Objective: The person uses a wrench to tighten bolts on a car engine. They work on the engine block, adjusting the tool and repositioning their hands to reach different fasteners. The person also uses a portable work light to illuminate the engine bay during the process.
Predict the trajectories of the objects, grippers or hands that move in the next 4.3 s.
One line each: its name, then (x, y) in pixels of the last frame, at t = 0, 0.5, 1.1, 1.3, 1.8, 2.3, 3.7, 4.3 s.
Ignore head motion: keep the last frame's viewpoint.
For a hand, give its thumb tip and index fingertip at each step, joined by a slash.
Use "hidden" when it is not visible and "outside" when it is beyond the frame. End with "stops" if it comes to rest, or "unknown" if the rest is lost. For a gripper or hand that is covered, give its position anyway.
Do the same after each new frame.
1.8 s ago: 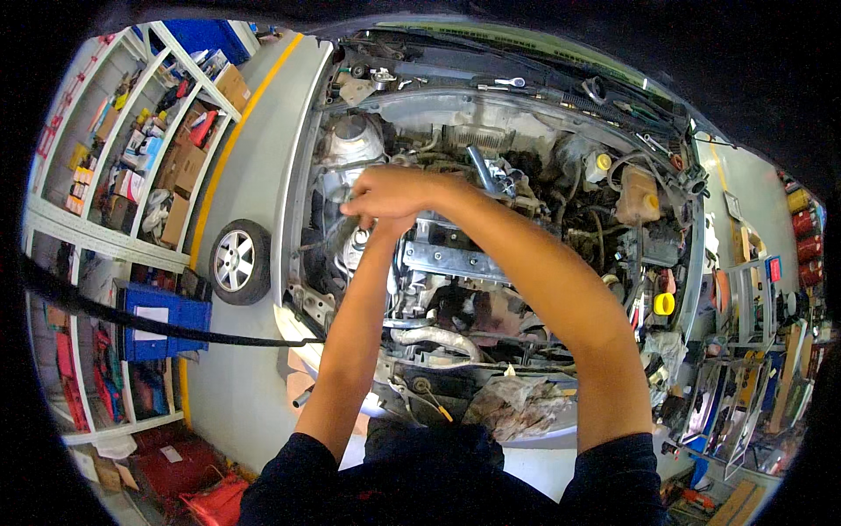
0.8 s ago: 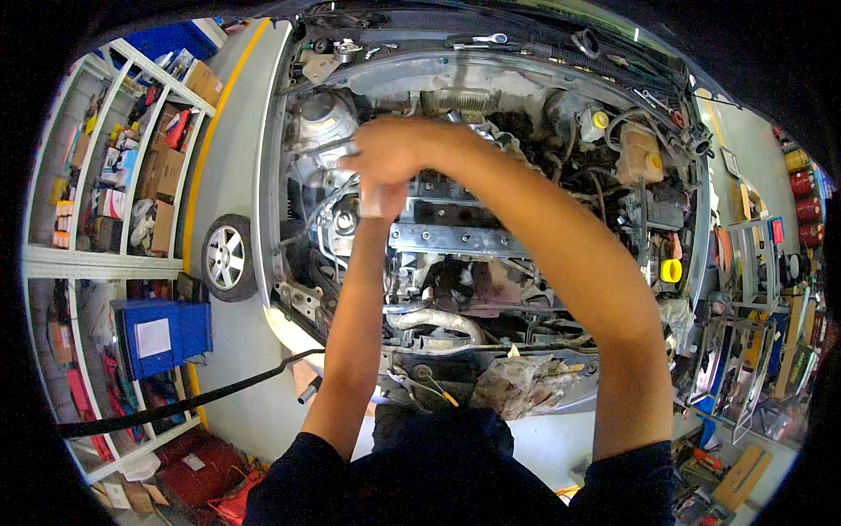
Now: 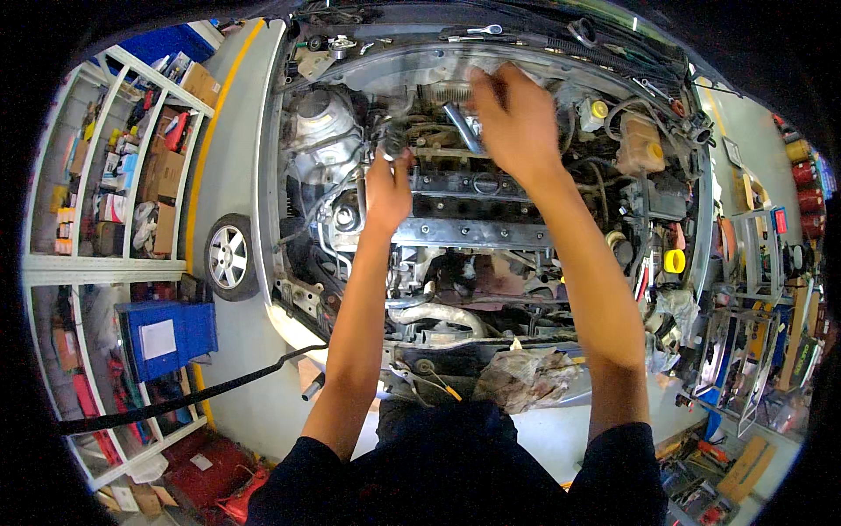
ratchet wrench with long extension bar: (392, 131) (371, 176) (420, 180) (427, 207) (405, 182) (403, 163) (368, 135) (386, 138)
left hand: (394, 151)/(396, 148) (379, 144)/(384, 148) (417, 150)/(394, 134) (413, 161)/(401, 155) (398, 132)/(399, 151) (405, 134)/(400, 140) (379, 164)/(357, 150) (326, 359)/(322, 354)
right hand: (467, 81)/(485, 93) (563, 280)/(559, 284) (516, 304)/(518, 309) (512, 302)/(514, 306) (414, 193)/(431, 162) (398, 176)/(403, 145) (366, 163)/(364, 139) (392, 140)/(383, 125)

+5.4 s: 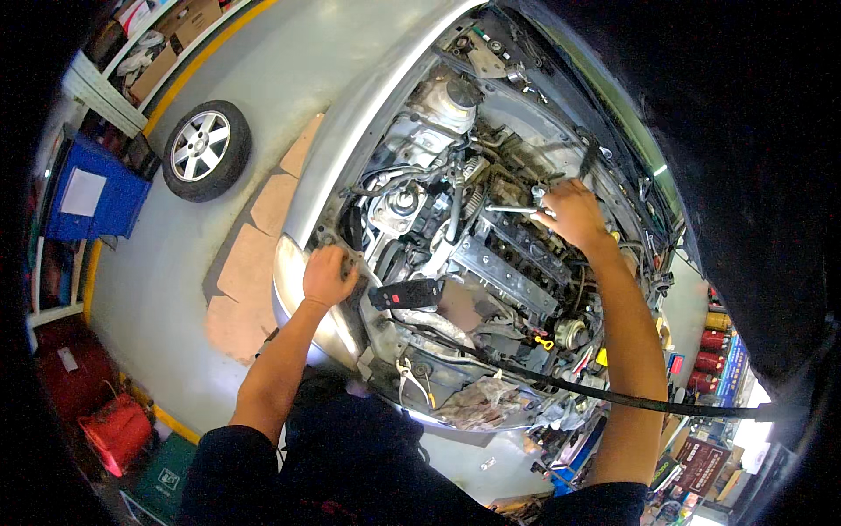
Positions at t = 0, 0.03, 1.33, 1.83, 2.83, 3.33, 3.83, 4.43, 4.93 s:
ratchet wrench with long extension bar: (541, 208) (539, 200) (526, 257) (527, 255) (539, 254) (552, 273) (561, 280) (544, 267) (544, 262)
right hand: (530, 206)/(548, 197) (531, 204)/(550, 196) (515, 263)/(532, 252) (512, 257)/(534, 246) (530, 254)/(547, 253) (549, 271)/(568, 274) (556, 277)/(569, 285) (531, 273)/(553, 259) (533, 271)/(556, 262)

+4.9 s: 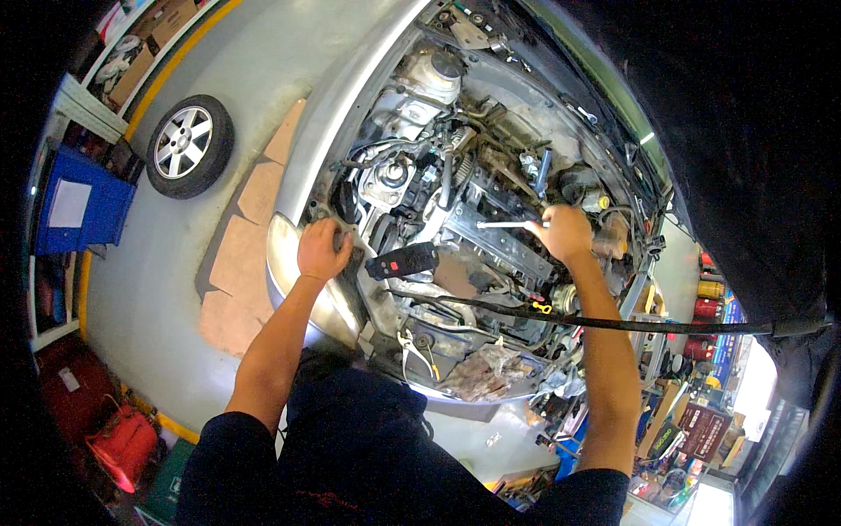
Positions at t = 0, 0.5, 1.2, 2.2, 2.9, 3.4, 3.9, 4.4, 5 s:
ratchet wrench with long extension bar: (537, 225) (553, 201) (553, 186) (557, 189) (548, 178) (570, 227) (562, 248) (561, 254) (569, 258)
right hand: (528, 233)/(549, 224) (549, 203)/(562, 201) (550, 185)/(565, 182) (541, 192)/(564, 183) (542, 167)/(561, 175) (571, 219)/(588, 227) (554, 241)/(570, 250) (551, 247)/(567, 256) (567, 247)/(583, 254)

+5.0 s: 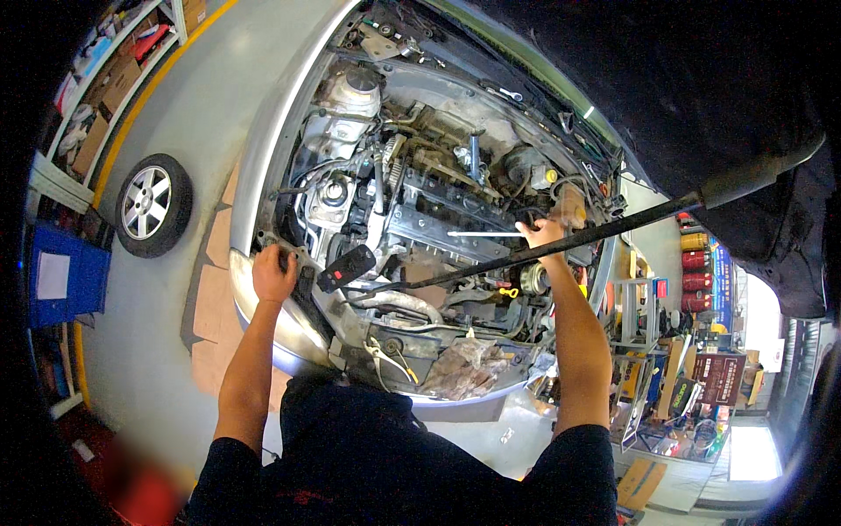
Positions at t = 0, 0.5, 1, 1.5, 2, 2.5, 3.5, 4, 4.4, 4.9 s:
ratchet wrench with long extension bar: (518, 233) (501, 216) (500, 225) (502, 215) (497, 217) (525, 221) (459, 275) (468, 180) (450, 158) (466, 154)
left hand: (292, 254)/(282, 255) (290, 253)/(281, 254) (291, 253)/(281, 254) (293, 252)/(283, 253) (290, 253)/(281, 255) (287, 262)/(280, 263) (466, 279)/(452, 268) (476, 183)/(461, 174) (456, 156)/(441, 158) (486, 155)/(465, 146)
right hand: (513, 222)/(532, 226) (487, 204)/(507, 209) (485, 225)/(506, 216) (488, 208)/(514, 213) (488, 205)/(510, 207) (525, 217)/(539, 219) (509, 321)/(506, 323) (500, 320)/(498, 326) stops

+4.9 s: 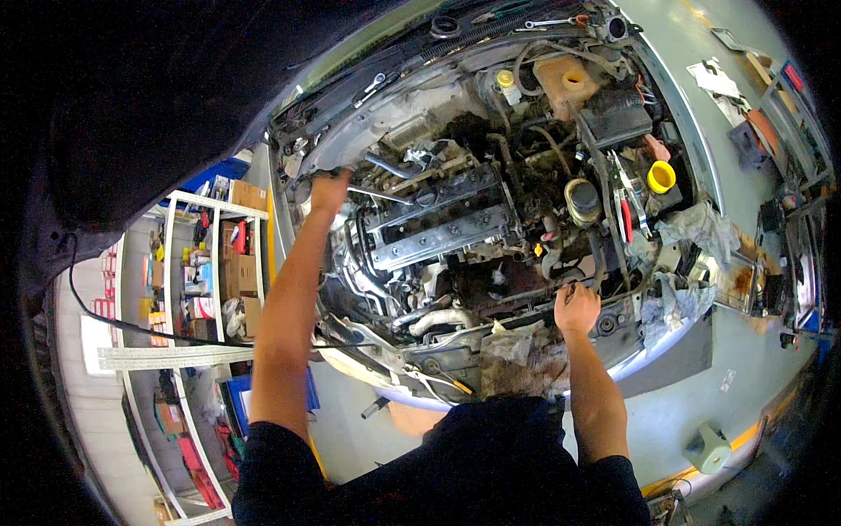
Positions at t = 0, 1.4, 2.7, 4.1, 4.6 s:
ratchet wrench with long extension bar: (350, 188) (356, 183) (374, 167) (395, 167) (400, 163)
left hand: (361, 172)/(350, 180) (361, 168)/(350, 173) (384, 168)/(364, 167) (400, 157)/(375, 160) (406, 170)/(400, 154)

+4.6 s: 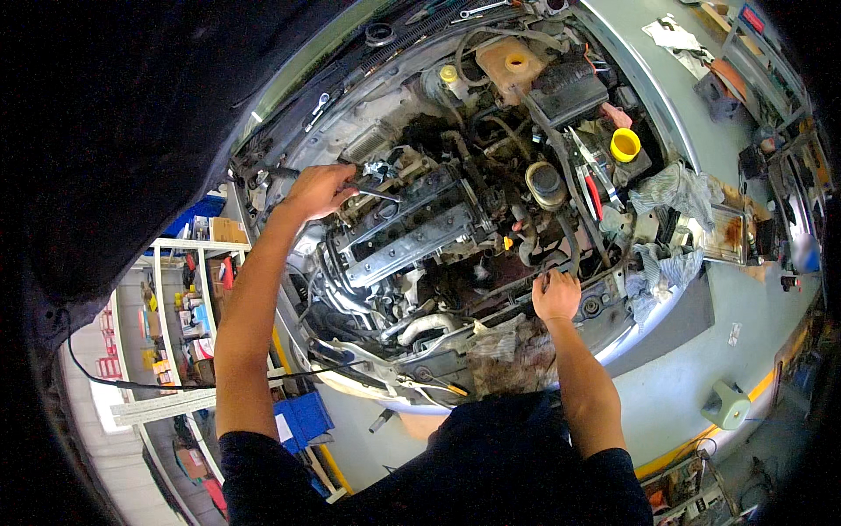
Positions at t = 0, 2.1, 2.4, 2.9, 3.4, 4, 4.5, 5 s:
ratchet wrench with long extension bar: (350, 187) (349, 188) (355, 193) (355, 190) (350, 192) (356, 227) (354, 236) (364, 242)
left hand: (356, 192)/(348, 177) (351, 179)/(333, 185) (359, 189)/(340, 182) (354, 184)/(336, 187) (353, 191)/(335, 185) (360, 225)/(341, 221) (362, 232)/(351, 231) (373, 237)/(351, 244)

